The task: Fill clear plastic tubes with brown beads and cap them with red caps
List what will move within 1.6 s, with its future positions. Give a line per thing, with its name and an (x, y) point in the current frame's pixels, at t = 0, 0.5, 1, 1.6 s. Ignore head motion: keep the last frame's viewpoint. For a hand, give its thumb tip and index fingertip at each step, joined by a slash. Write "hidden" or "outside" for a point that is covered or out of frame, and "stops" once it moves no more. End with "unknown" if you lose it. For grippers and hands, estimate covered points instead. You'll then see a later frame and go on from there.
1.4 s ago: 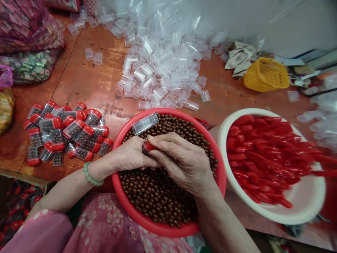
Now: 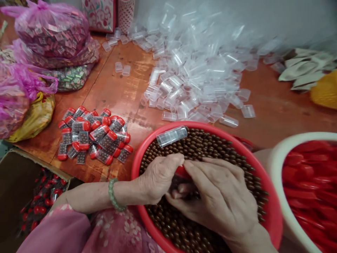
bead-filled tube with red cap: (179, 176) (110, 136) hidden hidden
uncapped clear tube of brown beads: hidden hidden (237, 171) (224, 171)
left hand: (180, 155)/(180, 178) (106, 132)/(115, 123) (144, 138)/(149, 125) (200, 171)/(205, 152)
right hand: (171, 181)/(179, 165) (217, 176)/(215, 158) (219, 173)/(224, 158) (214, 177)/(216, 160)

